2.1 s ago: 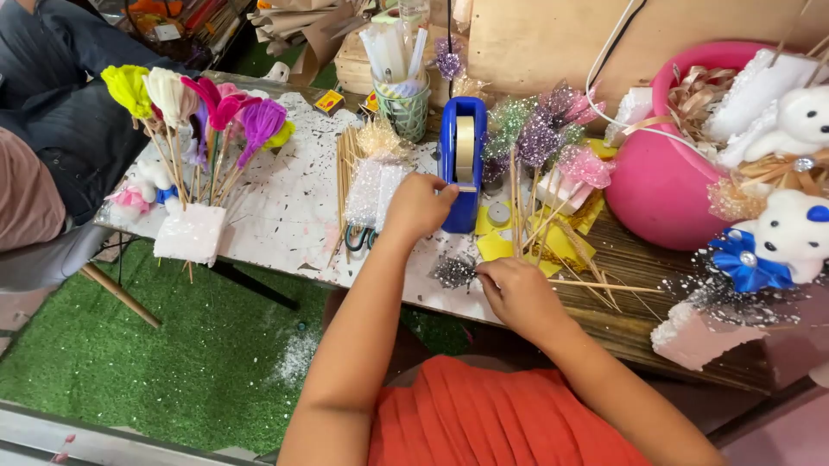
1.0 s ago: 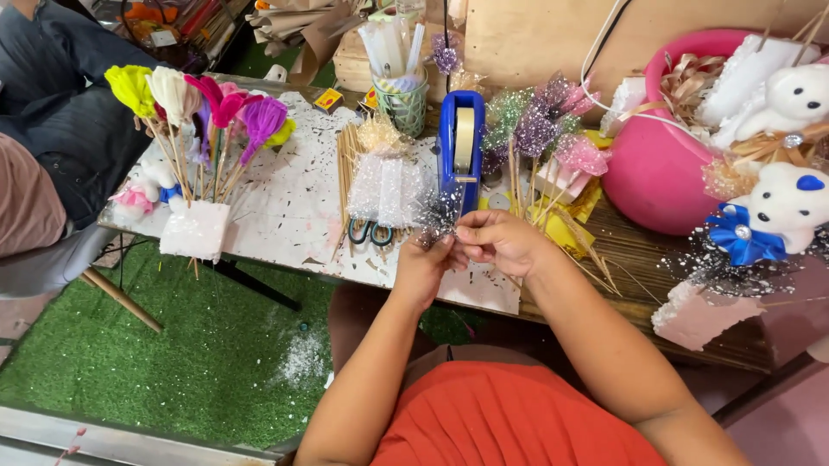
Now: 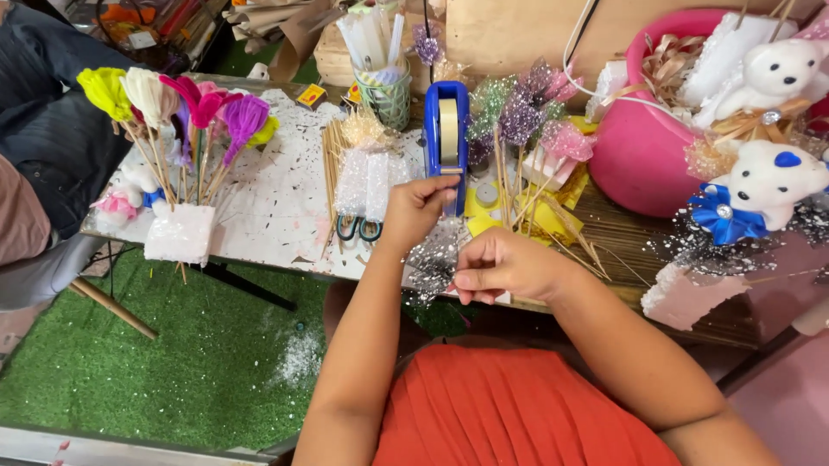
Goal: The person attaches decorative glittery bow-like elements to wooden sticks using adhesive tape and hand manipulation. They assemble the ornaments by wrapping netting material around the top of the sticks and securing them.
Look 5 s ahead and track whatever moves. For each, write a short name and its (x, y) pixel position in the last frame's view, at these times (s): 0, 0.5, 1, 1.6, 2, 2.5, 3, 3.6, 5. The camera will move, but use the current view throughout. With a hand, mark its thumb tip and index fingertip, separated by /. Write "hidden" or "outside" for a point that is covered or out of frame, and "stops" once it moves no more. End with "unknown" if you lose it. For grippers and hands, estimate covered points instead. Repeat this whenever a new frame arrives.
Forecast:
black glitter net bow on a stick: (434, 268) (443, 210) (427, 194) (406, 172) (413, 232) (407, 185) (402, 142) (434, 121) (427, 167)
left hand: (453, 192)/(458, 175) (454, 232)/(454, 227) (467, 186)/(414, 226) (430, 259)/(411, 280) (415, 174)/(410, 186) (419, 192)/(395, 225) (444, 207)/(435, 217) (466, 182)/(460, 190) (384, 202)/(452, 200)
right hand: (454, 286)/(458, 291) (497, 211)/(484, 215) (470, 238)/(442, 236) (461, 177)/(451, 177) (463, 210)/(453, 217) (461, 176)/(449, 197) (490, 146)/(469, 159) (473, 171)/(465, 173) (475, 239)/(476, 235)

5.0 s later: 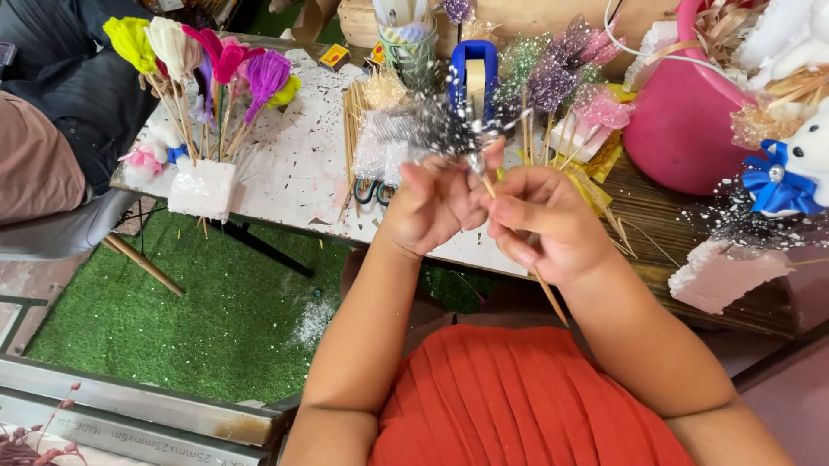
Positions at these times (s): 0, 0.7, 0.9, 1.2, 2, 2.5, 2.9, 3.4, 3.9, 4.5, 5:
black glitter net bow on a stick: (447, 127) (499, 109) (493, 107) (532, 87) (600, 63) stops
purple glitter net bow: (457, 6) (457, 6) (457, 6) (457, 6) outside (477, 83) (422, 102) (325, 106) stops
peach glitter net bow: (478, 31) (478, 31) (478, 31) (478, 31) outside (470, 121) (510, 163) (503, 166) (505, 135) (519, 148) (528, 177)
left hand: (401, 163)/(472, 163) (523, 167)/(506, 174) (514, 141)/(507, 171) (540, 144)/(533, 150) outside (474, 84)/(460, 59) (419, 101)/(406, 85) (401, 122)/(403, 84) (481, 162)/(479, 149) (496, 180)/(491, 171) (519, 188)/(506, 189)
right hand: (494, 207)/(495, 203) (521, 181)/(531, 185) (523, 165)/(518, 187) (543, 178)/(544, 165) (566, 140)/(579, 113) (467, 151)/(490, 90) (512, 170)/(514, 153) (513, 181)/(513, 163) (543, 166)/(533, 125) (504, 198)/(504, 179) (505, 223)/(511, 203)

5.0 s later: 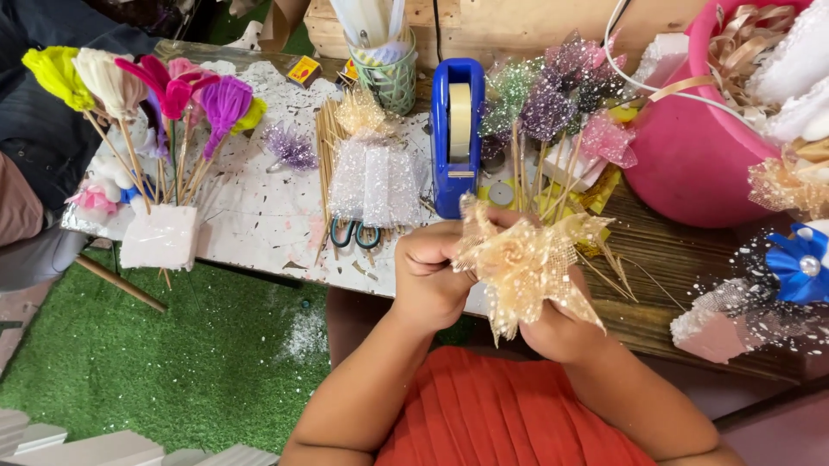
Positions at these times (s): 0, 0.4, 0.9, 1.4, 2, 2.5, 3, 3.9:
peach glitter net bow: (521, 263) (510, 264) (520, 246) (554, 200) (546, 205) (572, 190) (575, 216) (585, 268)
thin wooden stick: hidden hidden hidden hidden (312, 201) (347, 165) (527, 255) hidden
left hand: (510, 264)/(495, 263) (493, 264)/(483, 265) (508, 270)/(493, 268) (327, 174)/(323, 164) (317, 190)/(321, 194) (351, 174)/(355, 151) (532, 262)/(515, 283) (530, 286)/(525, 271)
right hand: (495, 289)/(502, 269) (500, 277)/(507, 270) (507, 268)/(515, 273) (529, 230)/(520, 206) (523, 234)/(510, 205) (553, 220)/(530, 197) (554, 241)/(529, 213) (549, 294)/(553, 296)

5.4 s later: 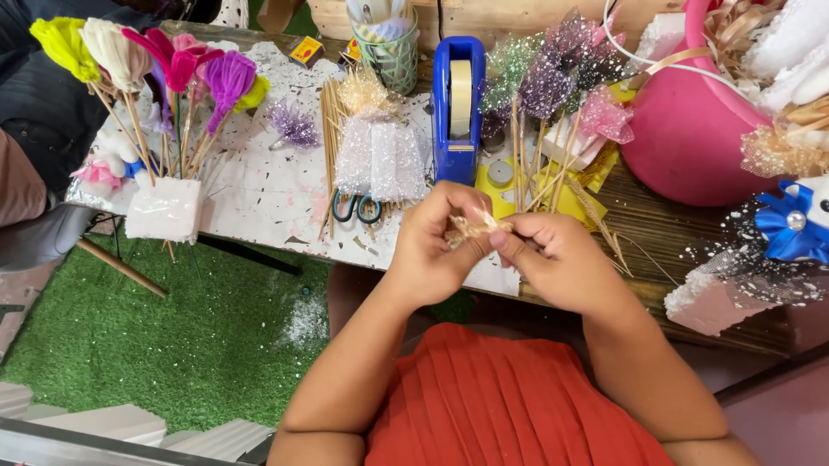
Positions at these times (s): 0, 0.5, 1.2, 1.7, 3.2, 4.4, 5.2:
peach glitter net bow: (471, 228) (461, 205) (495, 210) (502, 213) (483, 240) (463, 257) (442, 207)
left hand: (500, 237)/(479, 223) (482, 207)/(472, 194) (499, 280)/(489, 173) (468, 257)/(458, 189) (476, 254)/(474, 247) (489, 321)/(509, 243) (489, 203)/(485, 209)
right hand: (502, 234)/(489, 247) (490, 231)/(490, 230) (510, 232)/(521, 220) (522, 230)/(519, 213) (502, 269)/(509, 257) (488, 271)/(493, 280) (489, 227)/(493, 241)

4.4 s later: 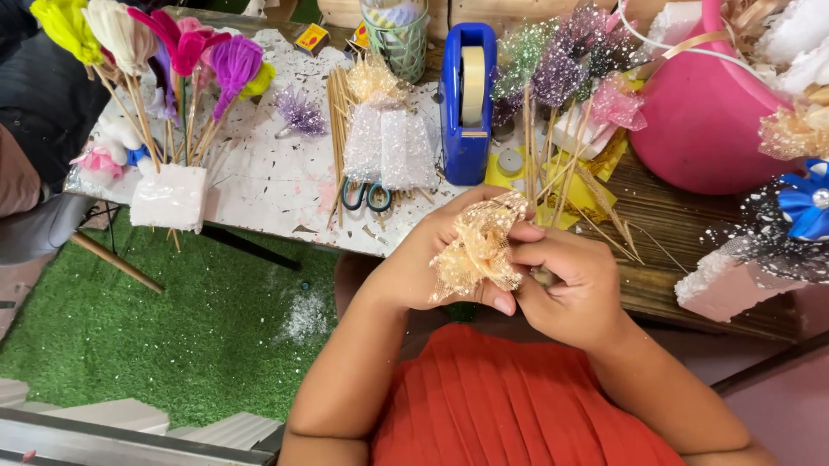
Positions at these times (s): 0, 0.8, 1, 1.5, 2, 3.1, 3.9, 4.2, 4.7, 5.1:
peach glitter net bow: (479, 246) (457, 197) (443, 164) (446, 185) (423, 159) (428, 183) (418, 183) (425, 184) (441, 229) (452, 191)
thin wooden stick: hidden hidden hidden (565, 217) hidden (508, 256) hidden hidden hidden hidden
left hand: (507, 309)/(527, 232) (505, 192)/(499, 199) (481, 166)/(474, 179) (447, 94)/(444, 122) (505, 157)/(496, 169) (452, 197)/(447, 191) (441, 179)/(434, 179) (457, 187)/(446, 189) (480, 156)/(484, 133) (481, 193)/(479, 179)
right hand: (504, 261)/(509, 269) (506, 216)/(509, 230) (487, 189)/(483, 200) (466, 196)/(462, 192) (458, 189)/(458, 192) (449, 202)/(451, 197) (457, 203)/(450, 195) (459, 201)/(458, 196) (473, 229)/(470, 240) (484, 195)/(480, 203)

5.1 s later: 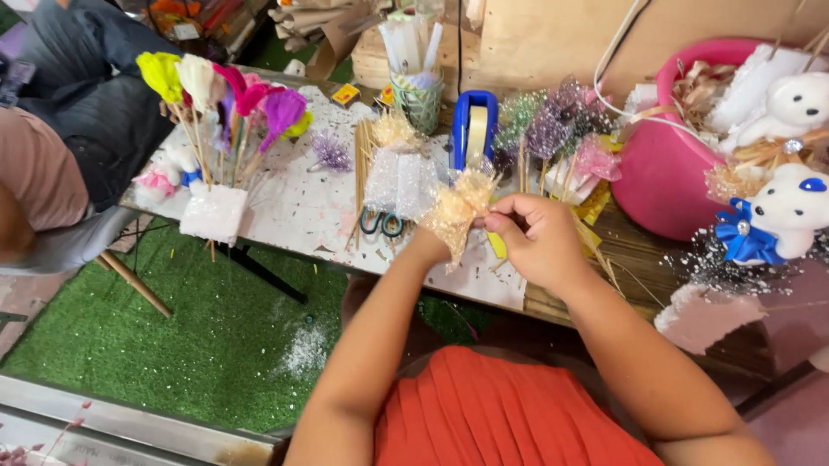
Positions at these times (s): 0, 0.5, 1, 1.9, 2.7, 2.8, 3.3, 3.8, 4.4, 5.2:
peach glitter net bow: (460, 210) (475, 168) (471, 164) (464, 313) (492, 142) (488, 136) (400, 308) (464, 164) (470, 191) (496, 170)
thin wooden stick: hidden (606, 198) (585, 222) hidden (611, 199) (603, 198) (569, 256) (589, 220) (585, 242) hidden
left hand: (484, 222)/(483, 211) (505, 300)/(509, 299) (503, 305)/(485, 312) (500, 186)/(502, 192) (444, 263)/(455, 276) (467, 265)/(474, 279) (426, 208)/(430, 226) (504, 268)/(490, 280) (479, 266)/(474, 279) (497, 213)/(495, 210)
right hand: (486, 214)/(482, 220) (503, 167)/(509, 176) (492, 177)/(494, 182) (488, 304)/(491, 309) (528, 165)/(531, 175) (517, 158)/(511, 160) (459, 285)/(439, 296) (496, 180)/(489, 183) (492, 212)/(493, 212) (509, 203)/(506, 200)

